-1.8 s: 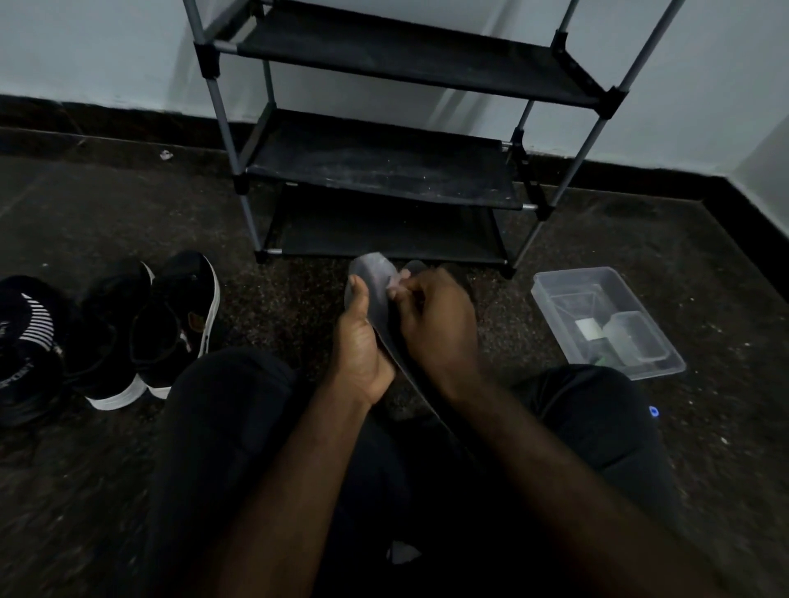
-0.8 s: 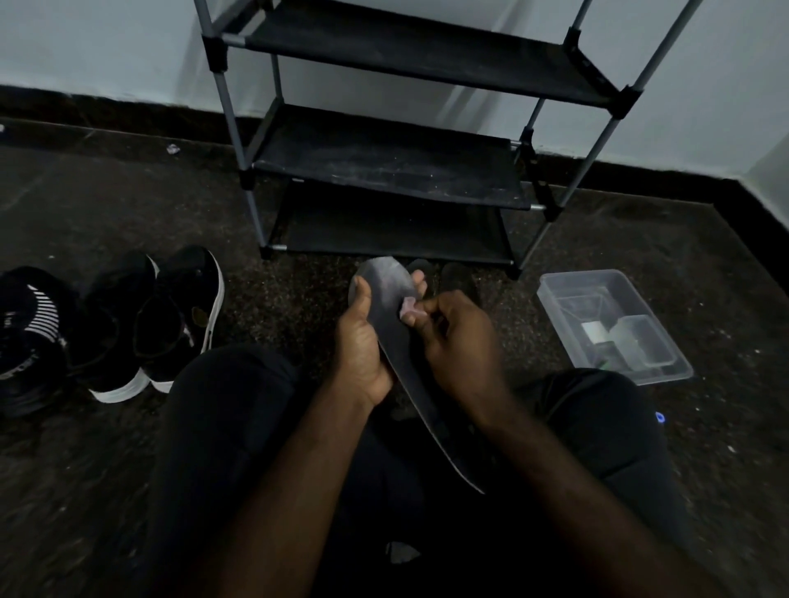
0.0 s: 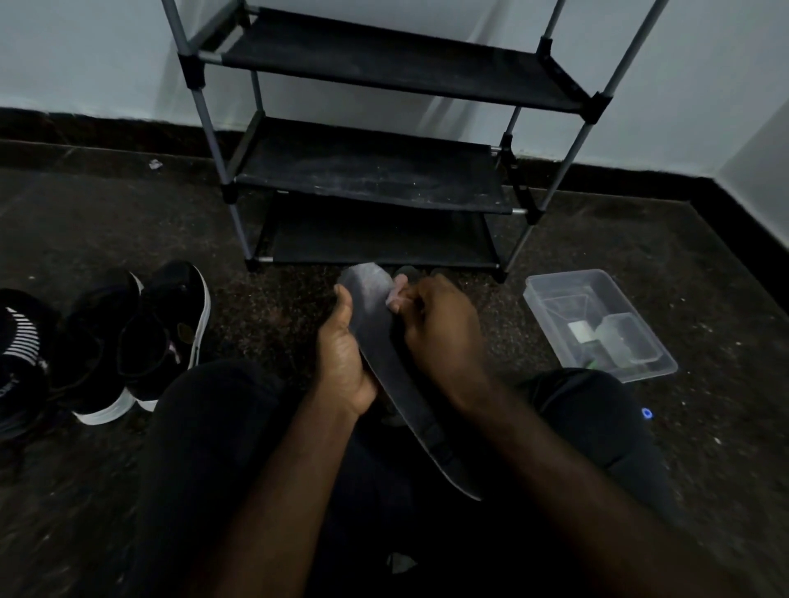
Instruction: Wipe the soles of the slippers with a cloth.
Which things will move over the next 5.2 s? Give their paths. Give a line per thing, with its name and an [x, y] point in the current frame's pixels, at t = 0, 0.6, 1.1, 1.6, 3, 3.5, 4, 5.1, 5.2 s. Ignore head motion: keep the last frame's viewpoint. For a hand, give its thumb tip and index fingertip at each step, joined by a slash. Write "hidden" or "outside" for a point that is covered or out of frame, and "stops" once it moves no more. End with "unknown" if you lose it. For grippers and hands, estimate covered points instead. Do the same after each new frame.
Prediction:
dark grey insole: [401, 374] [385, 386] [383, 377] [387, 374] [382, 359] [386, 359] [404, 371] [384, 376] [373, 385]
small pink cloth: [394, 296] [362, 313] [367, 310] [370, 314] [374, 302] [379, 303] [444, 269] [363, 313] [351, 322]
left hand: [341, 285]/[397, 288] [339, 287]/[396, 289] [352, 288]/[401, 289] [349, 286]/[402, 289] [356, 286]/[403, 286] [354, 285]/[406, 284] [344, 283]/[399, 281] [337, 279]/[395, 280] [328, 280]/[382, 275]
right hand: [395, 295]/[398, 311] [365, 317]/[365, 323] [370, 311]/[371, 319] [374, 315]/[375, 320] [375, 303]/[375, 310] [381, 303]/[381, 309] [448, 264]/[434, 285] [371, 309]/[362, 305] [358, 323]/[349, 319]

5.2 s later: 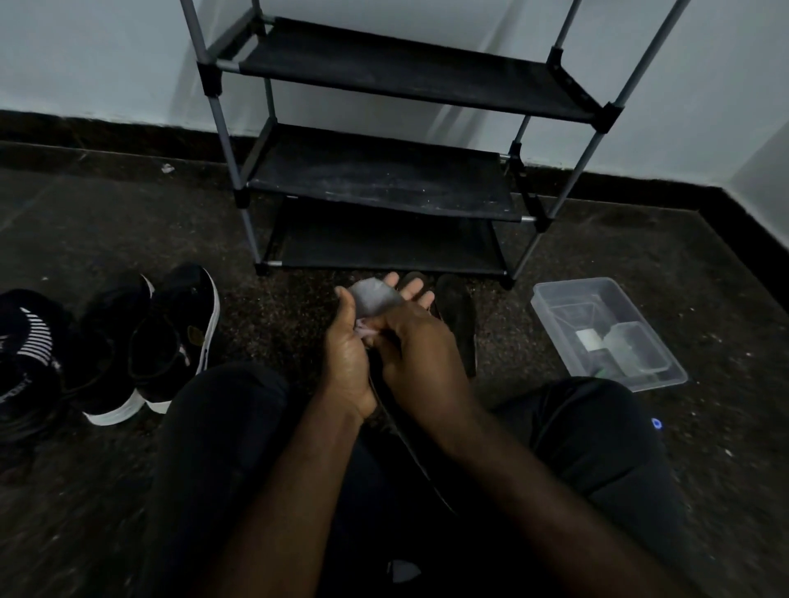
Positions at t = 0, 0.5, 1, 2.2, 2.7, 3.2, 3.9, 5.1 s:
dark grey insole: [383, 391] [383, 395] [392, 415] [407, 377] [404, 378] [396, 381] [406, 398] [413, 400]
small pink cloth: [364, 328] [366, 333] [362, 333] [387, 281] [384, 292] [370, 300] [368, 311] hidden
left hand: [341, 286]/[394, 281] [338, 287]/[382, 281] [343, 292]/[392, 288] [362, 290]/[404, 289] [371, 296]/[412, 290] [360, 294]/[388, 284] [351, 287]/[392, 284] [353, 290]/[395, 290]
right hand: [370, 329]/[361, 325] [373, 337]/[365, 330] [369, 337]/[356, 328] [390, 273]/[395, 277] [388, 287]/[391, 285] [380, 300]/[375, 302] [374, 306]/[369, 308] [384, 312]/[375, 305]

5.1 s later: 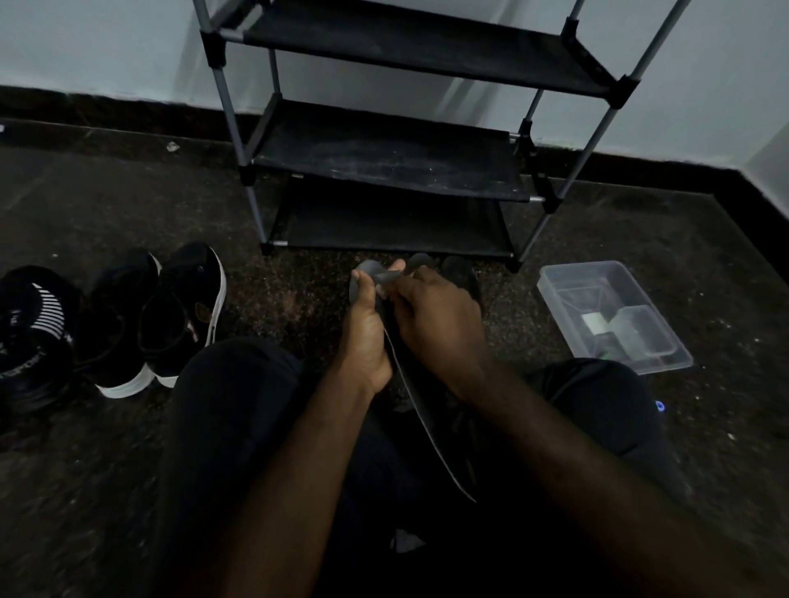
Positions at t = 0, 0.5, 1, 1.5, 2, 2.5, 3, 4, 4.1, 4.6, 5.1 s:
dark grey insole: [417, 376] [425, 373] [407, 382] [402, 379] [406, 375] [404, 367] [415, 366] [373, 287] [371, 272] [336, 265] [329, 250]
small pink cloth: hidden hidden hidden [381, 307] [370, 286] [377, 309] [381, 263] [401, 280] [397, 272] [376, 335] [362, 324]
left hand: [358, 266]/[400, 268] [375, 268]/[417, 281] [341, 261]/[387, 268] [335, 264]/[384, 261] [332, 260]/[381, 254] [335, 255]/[381, 244] [366, 257]/[403, 269] [374, 262]/[419, 263] [380, 263]/[410, 259] [320, 249]/[367, 249] [336, 255]/[369, 249]
right hand: [389, 287]/[380, 280] [389, 272]/[388, 279] [376, 301]/[368, 295] [391, 311]/[381, 295] [374, 281]/[374, 282] [381, 307]/[380, 307] [385, 256]/[387, 264] [404, 281]/[398, 276] [402, 276]/[396, 271] [383, 334]/[375, 334] [373, 320]/[364, 319]

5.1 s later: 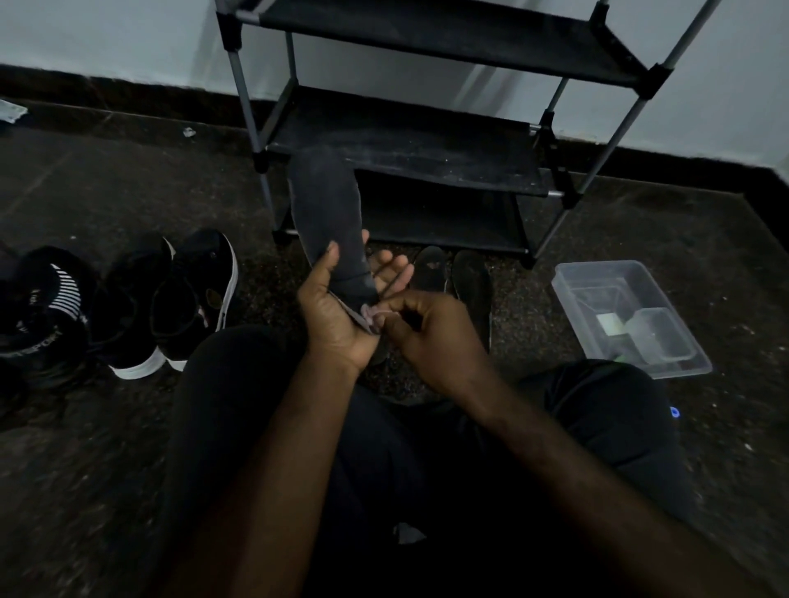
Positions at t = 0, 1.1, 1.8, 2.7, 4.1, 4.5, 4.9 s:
dark grey insole: [339, 240] [370, 243] [331, 230] [361, 244] [349, 267] stops
small pink cloth: [370, 317] [392, 266] [360, 335] [385, 286] [399, 312] [400, 319] [398, 322]
left hand: [346, 246]/[380, 241] [358, 253]/[418, 248] [316, 241]/[366, 227] [352, 253]/[403, 254] unknown
right hand: [381, 313]/[372, 312] [397, 261]/[398, 268] [355, 318]/[360, 333] [384, 284]/[394, 299] [405, 298]/[398, 293] [403, 308]/[398, 305] [404, 315]/[402, 308]

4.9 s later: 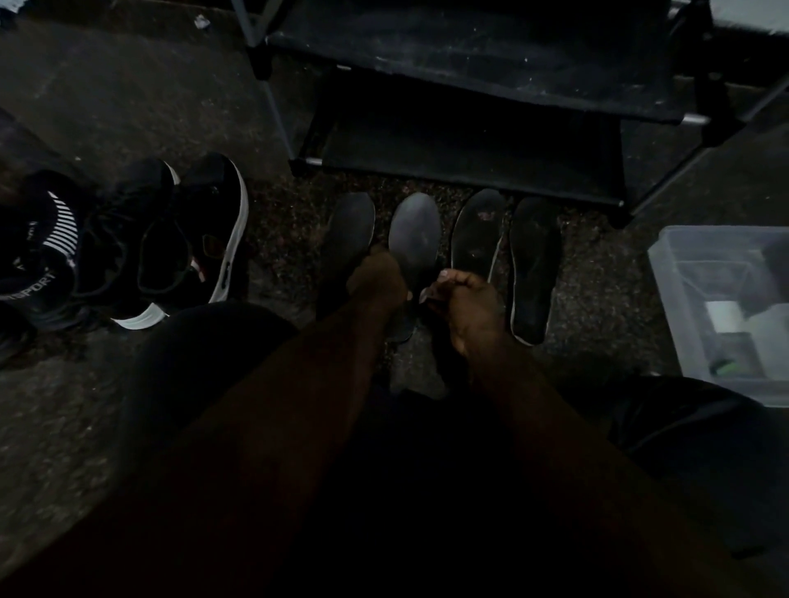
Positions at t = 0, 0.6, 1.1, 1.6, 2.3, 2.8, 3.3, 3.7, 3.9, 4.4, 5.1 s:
dark grey insole: [413, 259] [401, 179] [375, 204] [381, 183] [362, 185] [345, 187] [322, 143] [308, 131] [318, 114] [331, 117] [335, 133]
small pink cloth: [430, 293] [457, 245] [427, 267] [424, 259] [385, 334] [405, 326] [432, 273] [373, 330] [416, 274] [418, 291] [390, 306]
left hand: [405, 284]/[377, 256] [422, 218]/[446, 226] [354, 192]/[461, 225] [354, 188]/[450, 198] [335, 191]/[435, 212] [320, 188]/[412, 189] [368, 195]/[428, 209] [339, 186]/[406, 197] [346, 190]/[412, 189] [357, 194]/[425, 200] [359, 198]/[429, 209]
right hand: [439, 285]/[437, 276] [468, 222]/[466, 221] [428, 270]/[427, 248] [418, 246]/[417, 251] [386, 329]/[381, 328] [413, 321]/[408, 317] [430, 267]/[428, 256] [380, 314]/[371, 305] [426, 268]/[417, 260] [423, 277]/[414, 285] [389, 298]/[393, 308]

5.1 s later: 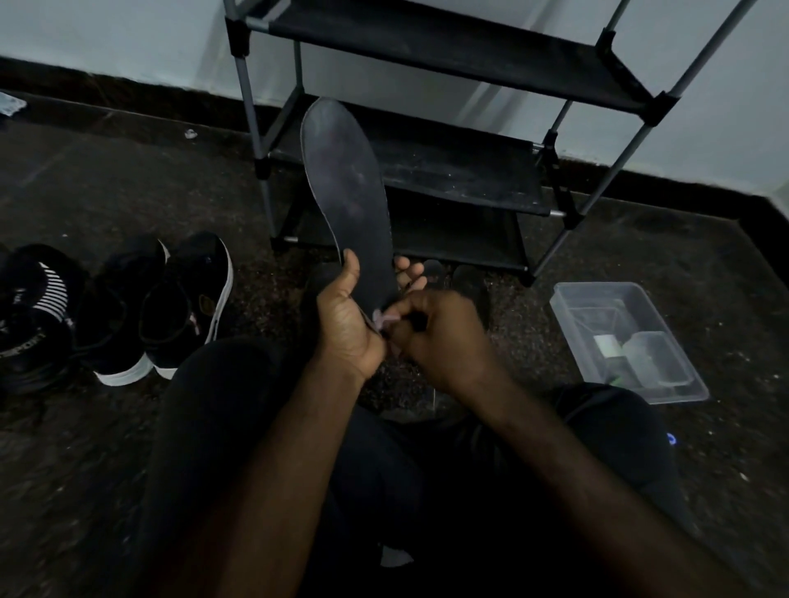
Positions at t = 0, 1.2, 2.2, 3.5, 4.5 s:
dark grey insole: [353, 212] [355, 214] [361, 249] [396, 264] [368, 272]
small pink cloth: [382, 321] [385, 287] [382, 289] [416, 265] [450, 284]
left hand: [359, 252]/[404, 257] [341, 241]/[404, 243] [328, 234]/[399, 243] [367, 255]/[419, 254] [325, 238]/[395, 246]
right hand: [382, 314]/[384, 322] [391, 293]/[381, 279] [387, 288]/[378, 283] [417, 261]/[413, 261] [456, 278]/[451, 273]

